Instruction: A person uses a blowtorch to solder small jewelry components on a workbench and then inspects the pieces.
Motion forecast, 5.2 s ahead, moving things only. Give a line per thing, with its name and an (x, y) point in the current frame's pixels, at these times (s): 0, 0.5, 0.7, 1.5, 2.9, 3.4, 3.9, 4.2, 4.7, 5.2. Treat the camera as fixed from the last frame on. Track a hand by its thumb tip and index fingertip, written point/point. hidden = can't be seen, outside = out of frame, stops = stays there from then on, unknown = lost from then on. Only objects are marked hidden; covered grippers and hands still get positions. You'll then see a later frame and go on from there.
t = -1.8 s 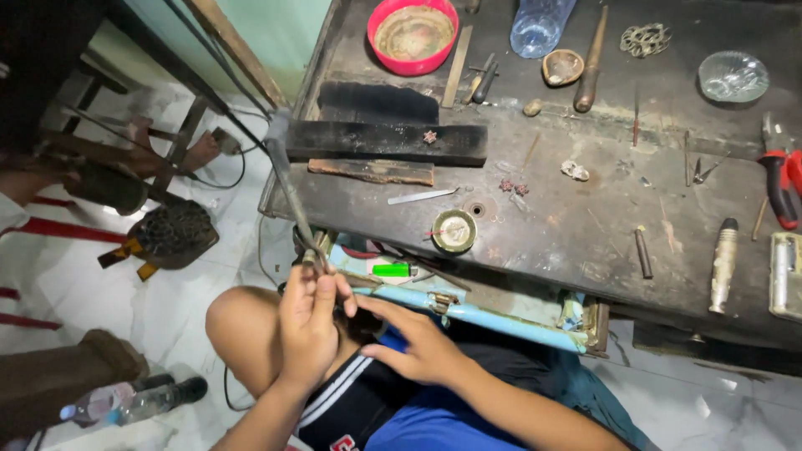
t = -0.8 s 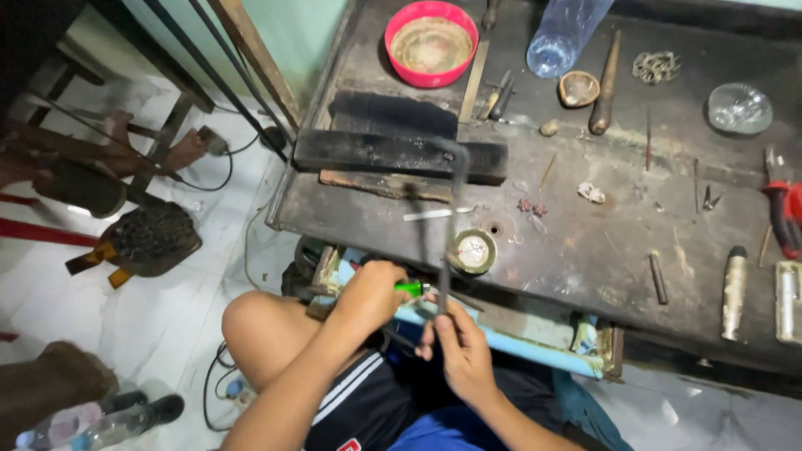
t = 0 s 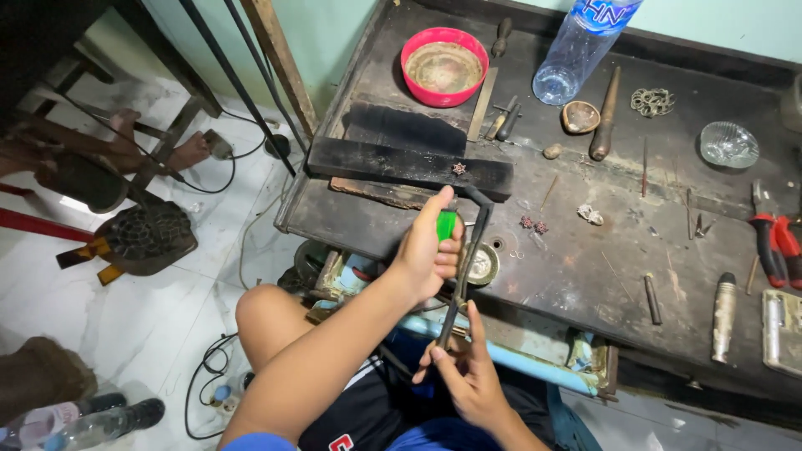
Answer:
metal blowtorch with black hose: (464, 278) (473, 275) (463, 267) (412, 233) (424, 229) (421, 227) (421, 231) (405, 212) (400, 215) (410, 228)
green lighter: (446, 224) (452, 250) (412, 296) (407, 273) stops
left hand: (451, 189)/(453, 235) (456, 229)/(458, 260) (425, 294)/(411, 285) (392, 284)/(396, 251) (401, 269)/(410, 237) (398, 271)/(406, 240) (396, 277)/(404, 245) (386, 254)/(390, 223) (378, 261)/(383, 228) (385, 272)/(393, 240)
right hand: (437, 355)/(471, 302) (440, 348)/(483, 293) (431, 341)/(471, 286) (566, 315)/(569, 292) (576, 298)/(574, 294) (574, 301)/(573, 297) stops

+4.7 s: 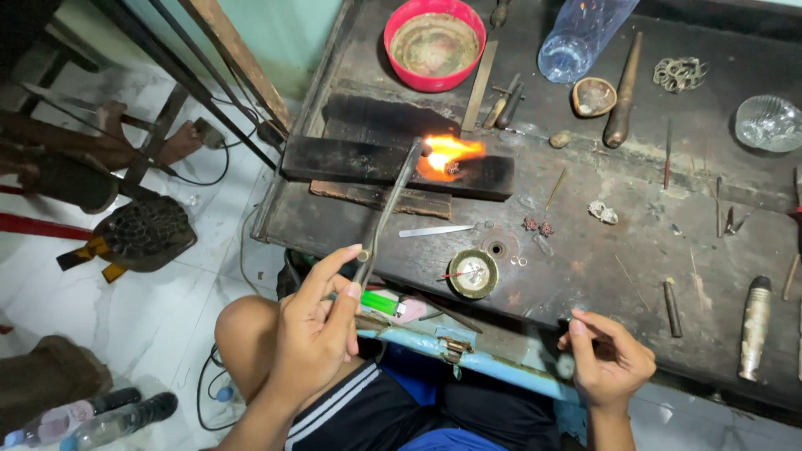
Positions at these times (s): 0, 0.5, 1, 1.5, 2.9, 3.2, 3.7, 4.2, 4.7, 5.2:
metal blowtorch with black hose: (377, 234) (390, 248) (387, 236) (399, 241) (391, 236) (402, 243) (403, 258) (387, 250) (389, 237) (410, 254)
left hand: (353, 288)/(359, 249) (362, 300)/(371, 262) (362, 287)/(368, 250) (373, 295)/(381, 258) (367, 285)/(376, 248) (375, 295)/(387, 257) (374, 312)/(386, 275) (363, 306)/(367, 268) (365, 290)/(372, 251) (379, 305)/(392, 268)

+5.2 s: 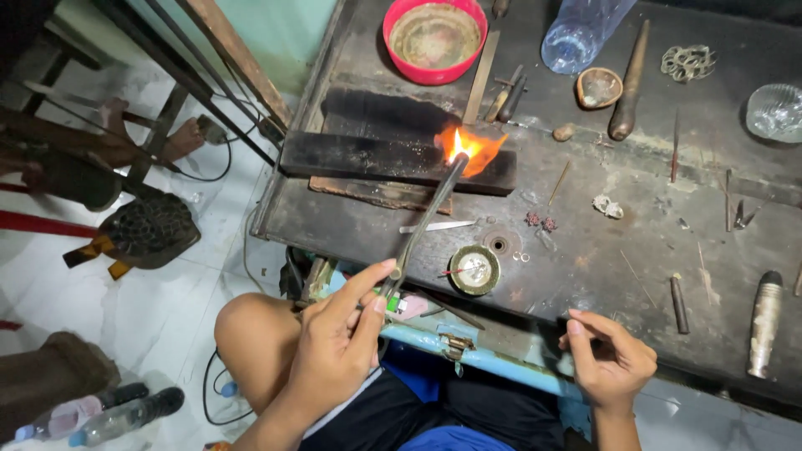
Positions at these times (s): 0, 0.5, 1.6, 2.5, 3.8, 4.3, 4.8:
metal blowtorch with black hose: (410, 251) (397, 258) (418, 252) (339, 218) (421, 264) (363, 240) (413, 273)
left hand: (378, 302)/(392, 265) (372, 313)/(378, 277) (386, 302)/(399, 267) (322, 262)/(320, 223) (395, 315)/(401, 283) (349, 287)/(345, 252) (388, 325)/(394, 298)

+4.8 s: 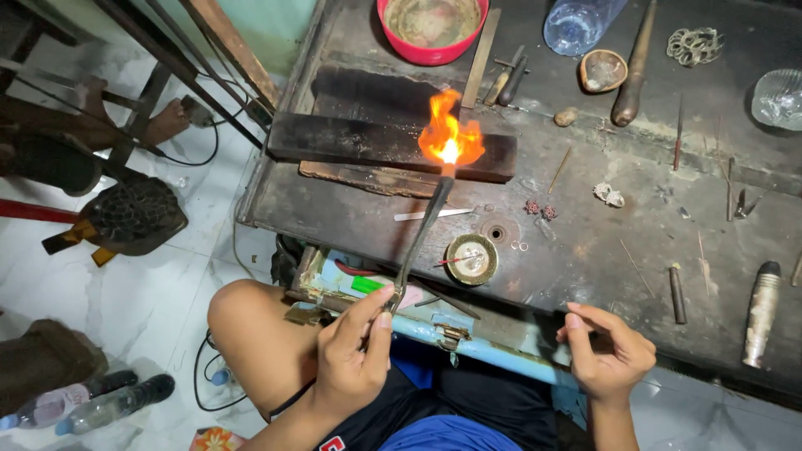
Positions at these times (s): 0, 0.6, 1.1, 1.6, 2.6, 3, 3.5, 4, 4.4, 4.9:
metal blowtorch with black hose: (409, 263) (453, 271) (453, 277) (453, 273) (445, 270) (426, 260) (374, 242) (356, 229) (353, 225) (339, 208)
left hand: (383, 318)/(389, 290) (411, 323)/(437, 300) (413, 328)/(438, 305) (412, 322)/(437, 301) (410, 318)/(433, 298) (399, 313)/(415, 285) (361, 291)/(358, 257) (342, 280)/(340, 242) (339, 277)/(336, 235) (323, 257)/(320, 218)

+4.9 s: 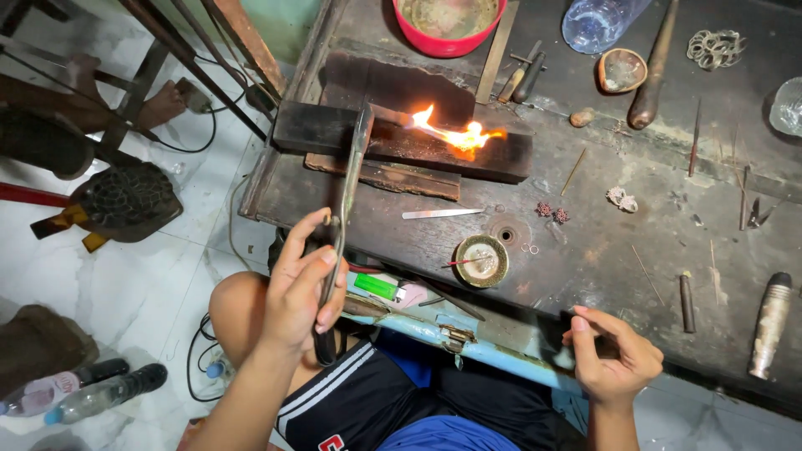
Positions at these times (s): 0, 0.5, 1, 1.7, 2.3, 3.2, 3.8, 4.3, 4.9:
metal blowtorch with black hose: (346, 203) (362, 192) (454, 249) (466, 262) (396, 220) (335, 183) (351, 188) (374, 196) (18, 203)
left hand: (329, 254)/(326, 213) (342, 238)/(343, 197) (414, 310)/(449, 273) (430, 314)/(471, 279) (373, 266)/(383, 225) (311, 213)/(324, 169) (327, 223)/(339, 178) (348, 233)/(362, 188) (64, 242)/outside

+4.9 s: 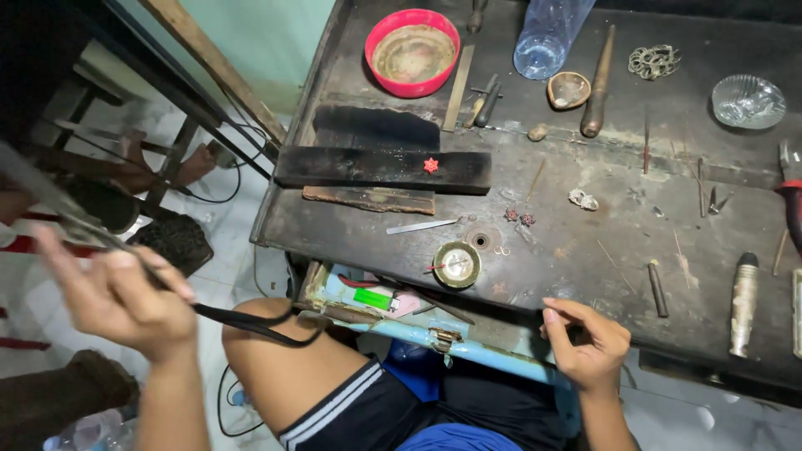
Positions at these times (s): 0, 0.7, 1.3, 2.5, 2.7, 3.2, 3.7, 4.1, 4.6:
metal blowtorch with black hose: (88, 228) (252, 120) hidden hidden hidden hidden (195, 208) (62, 163) (249, 120)
light blue workbench drawer: (445, 323) (447, 322) (447, 337) (443, 372) (443, 360) stops
left hand: (116, 257)/(40, 225) (234, 153)/(245, 162) (225, 188)/(219, 171) (356, 228)/(363, 225) (158, 200)/(156, 204) (318, 271)/(318, 288) (213, 224)/(204, 207) (76, 181)/(102, 169) (240, 147)/(239, 185)
right hand: (551, 309)/(549, 303) (479, 374)/(480, 343) (481, 384)/(478, 369) (463, 446)/(470, 428) (467, 445)/(471, 426) (459, 417)/(469, 429) (457, 412)/(479, 431) (454, 418)/(470, 433) (461, 428)/(473, 424)

